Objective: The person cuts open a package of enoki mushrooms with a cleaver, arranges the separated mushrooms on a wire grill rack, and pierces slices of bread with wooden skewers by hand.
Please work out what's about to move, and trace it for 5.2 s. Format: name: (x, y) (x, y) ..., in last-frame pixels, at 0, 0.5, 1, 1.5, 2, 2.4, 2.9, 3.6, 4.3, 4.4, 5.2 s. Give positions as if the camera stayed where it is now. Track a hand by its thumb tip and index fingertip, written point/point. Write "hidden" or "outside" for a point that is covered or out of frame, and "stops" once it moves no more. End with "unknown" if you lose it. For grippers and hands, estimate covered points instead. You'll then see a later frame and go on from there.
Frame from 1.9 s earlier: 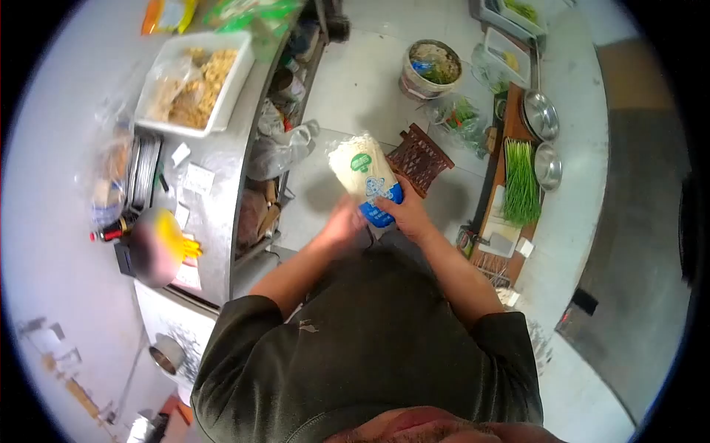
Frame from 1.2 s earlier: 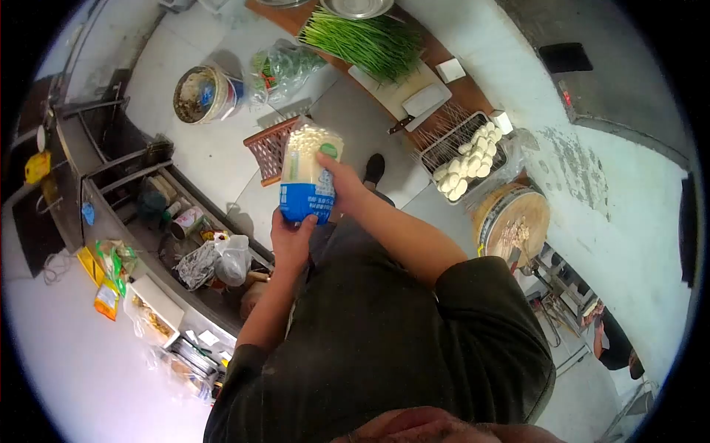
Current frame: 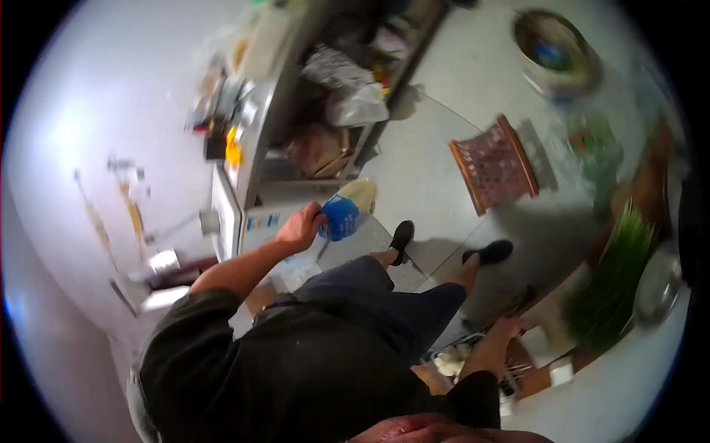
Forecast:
blue and clear plastic mushroom bag: (346, 210) (232, 231) (225, 219) (225, 224) (219, 230) (215, 226) stops
enoki mushroom bunch: (357, 199) (236, 224) (226, 213) (224, 217) (217, 223) (214, 220) (209, 220) hidden hidden hidden hidden
cleaver with wooden handle: (535, 342) (449, 258) (230, 164) (196, 199) (195, 215) (190, 214) (186, 214) (184, 221) (186, 224) stops
left hand: (321, 215)/(317, 211) (218, 234)/(225, 235) (218, 233)/(221, 232) (224, 241)/(227, 241) (226, 241)/(229, 241) (219, 238)/(222, 236) (213, 235)/(216, 235) (219, 232)/(223, 232) stops
right hand: (506, 314)/(516, 319) (433, 274)/(427, 279) (241, 197)/(245, 190) (213, 203)/(216, 198) (213, 225)/(214, 223) (210, 222)/(212, 217) (207, 221)/(209, 216) (205, 223)/(206, 218) (207, 226)/(207, 220) stops

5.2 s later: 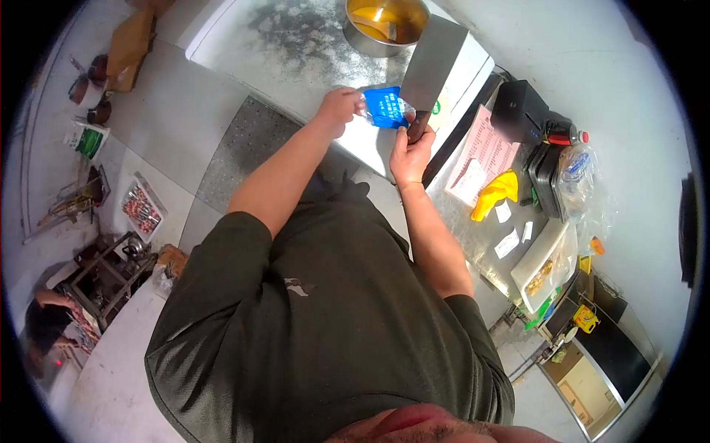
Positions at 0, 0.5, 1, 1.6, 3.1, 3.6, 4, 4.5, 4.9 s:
enoki mushroom bunch: hidden (436, 108) (433, 107) (418, 106) (413, 106) stops
cleaver with wooden handle: (433, 70) (427, 74) (413, 76) (379, 121) (365, 104) (362, 103) (374, 106) (477, 247) (494, 226)
left hand: (362, 95)/(364, 99) (370, 101)/(366, 105) (359, 86)/(363, 98) (360, 119)/(362, 128) (351, 125)/(350, 134) (352, 105)/(349, 107) (338, 103)/(336, 99) (358, 130)/(346, 125) (366, 137)/(350, 114)
right hand: (401, 129)/(416, 124) (403, 133)/(418, 128) (403, 139)/(419, 132) (394, 184)/(405, 173) (370, 166)/(382, 154) (370, 160)/(383, 152) (385, 175)/(399, 160) (455, 257)/(451, 260) (484, 234)/(492, 242)

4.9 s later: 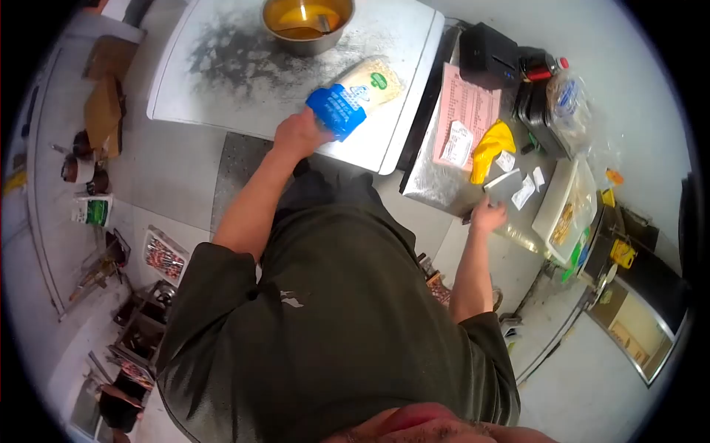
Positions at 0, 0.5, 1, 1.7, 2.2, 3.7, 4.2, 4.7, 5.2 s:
blue and clear plastic mushroom bag: (353, 100) (357, 97) (375, 92) (530, 263) (559, 306) (547, 318) (530, 339) (494, 275) (494, 275)
enoki mushroom bunch: (367, 87) (369, 91) (394, 88) (532, 264) (561, 307) hidden (528, 273) (531, 306) (528, 287)
cleaver with wooden handle: (499, 184) (514, 193) stops
left hand: (331, 135)/(310, 118) (329, 122)/(319, 105) (353, 119)/(350, 83) (504, 225)/(513, 234) (550, 277)/(552, 288) (539, 300)/(535, 303) (524, 282)/(526, 276) (537, 294)/(540, 291) (542, 286)/(528, 265)
right hand: (489, 195)/(500, 201) (402, 73)/(396, 77) (443, 66)/(441, 85) (569, 300)/(559, 302) (580, 332)/(572, 330) (570, 333)/(565, 334) (525, 357)/(519, 355) (543, 304)/(537, 297) (535, 284)/(532, 272)

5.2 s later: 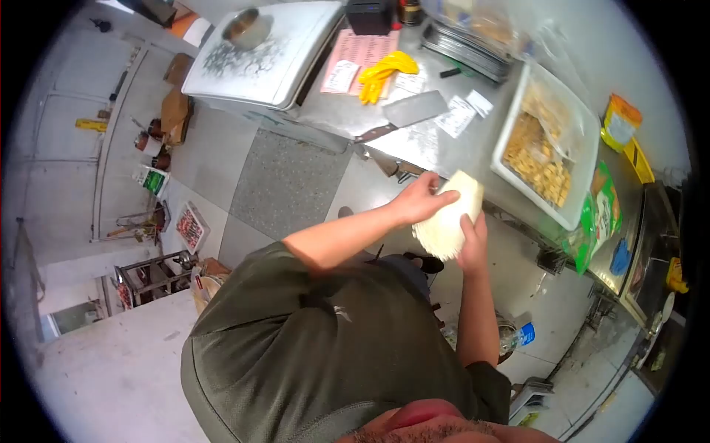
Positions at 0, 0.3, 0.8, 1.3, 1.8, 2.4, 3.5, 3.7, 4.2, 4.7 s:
enoki mushroom bunch: (449, 216) (307, 151) (235, 92) (247, 60) (253, 63) (255, 63) (257, 64) (257, 63) (255, 61) (252, 72)
cleaver with wooden handle: (409, 111) (409, 111) (397, 105) (390, 112) (261, 51) (256, 56) (263, 58) (261, 56) (267, 60) (395, 129)
mushroom root end: hidden hidden hidden hidden hidden (262, 54) (267, 50) (267, 50) (267, 50) (281, 55)
left hand: (459, 196)/(439, 176) (308, 138)/(322, 137) (228, 80)/(241, 83) (258, 68)/(250, 53) (261, 72)/(255, 55) (260, 72)/(255, 55) (261, 71)/(256, 55) (260, 71)/(256, 56) (259, 70)/(254, 54) (280, 61)/(288, 46)
right hand: (467, 213)/(464, 198) (309, 139)/(326, 132) (364, 116)/(394, 121) (362, 129)/(368, 132) (255, 68)/(262, 62) (256, 67)/(263, 65) (269, 71)/(273, 71) (270, 70)/(273, 70) (269, 72)/(274, 72) (363, 128)/(364, 132)

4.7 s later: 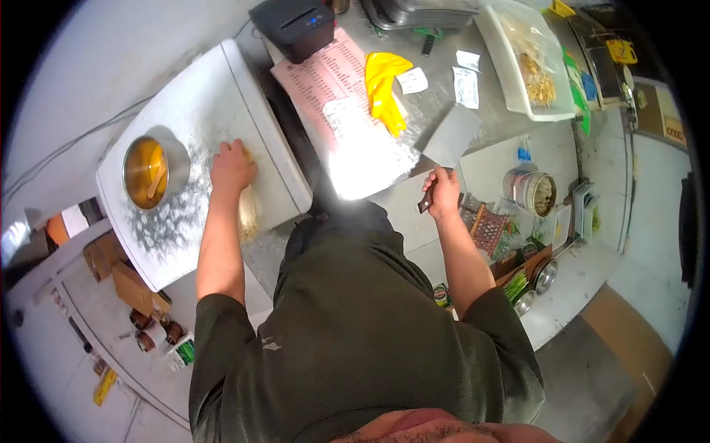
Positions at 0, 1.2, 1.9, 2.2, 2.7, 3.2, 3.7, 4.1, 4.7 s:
enoki mushroom bunch: (247, 208) (247, 208) (234, 213) (233, 213) (224, 213) (233, 209) (236, 209) (232, 219) (229, 211)
cleaver with wooden handle: (449, 142) (432, 132) stops
mushroom root end: (245, 158) (561, 228) hidden hidden hidden hidden hidden hidden hidden
left hand: (255, 165)/(238, 141) (406, 211)/(402, 187) (220, 208)/(213, 205) (228, 207)/(222, 198) (213, 225)/(205, 197) (221, 220)/(217, 193) (222, 213)/(216, 191) (223, 212)/(218, 193) (224, 207)/(215, 189)
right hand: (436, 166)/(437, 168) (561, 234)/(552, 227) (280, 199)/(290, 186) (234, 204)/(240, 196) (223, 227)/(225, 186) (222, 227)/(220, 184) (223, 221)/(221, 184) (231, 219)/(228, 180) (237, 212)/(230, 173)

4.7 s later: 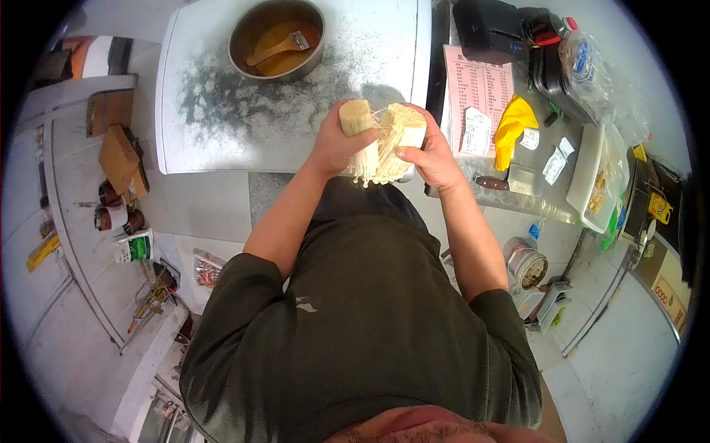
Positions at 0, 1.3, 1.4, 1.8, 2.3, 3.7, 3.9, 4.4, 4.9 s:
enoki mushroom bunch: (359, 138) (315, 140) (306, 144) (281, 161) (254, 187) (577, 303) (588, 300) (620, 293) (609, 276)
enoki mushroom bunch: (399, 140) (427, 140) (453, 130) (484, 88) (496, 88) (496, 88) (496, 88) (496, 88) hidden
steel bowl of oil with brush: (276, 39) (276, 39) (276, 39) (276, 39) (277, 35) (582, 228) (601, 265) (628, 275) hidden
left hand: (374, 134)/(364, 109) (274, 116)/(319, 96) (267, 121)/(309, 102) (251, 141)/(284, 123) (221, 169)/(247, 144) (574, 264)/(573, 258) (586, 267)/(583, 264) (617, 283)/(612, 281) (607, 272)/(602, 267)
right hand: (398, 150)/(402, 108) (453, 123)/(435, 114) (480, 116)/(462, 105) (508, 74)/(503, 78) (305, 46)/(321, 46) (553, 207)/(549, 209) (575, 224)/(562, 221) (551, 284)/(547, 288) (571, 240)/(567, 241)

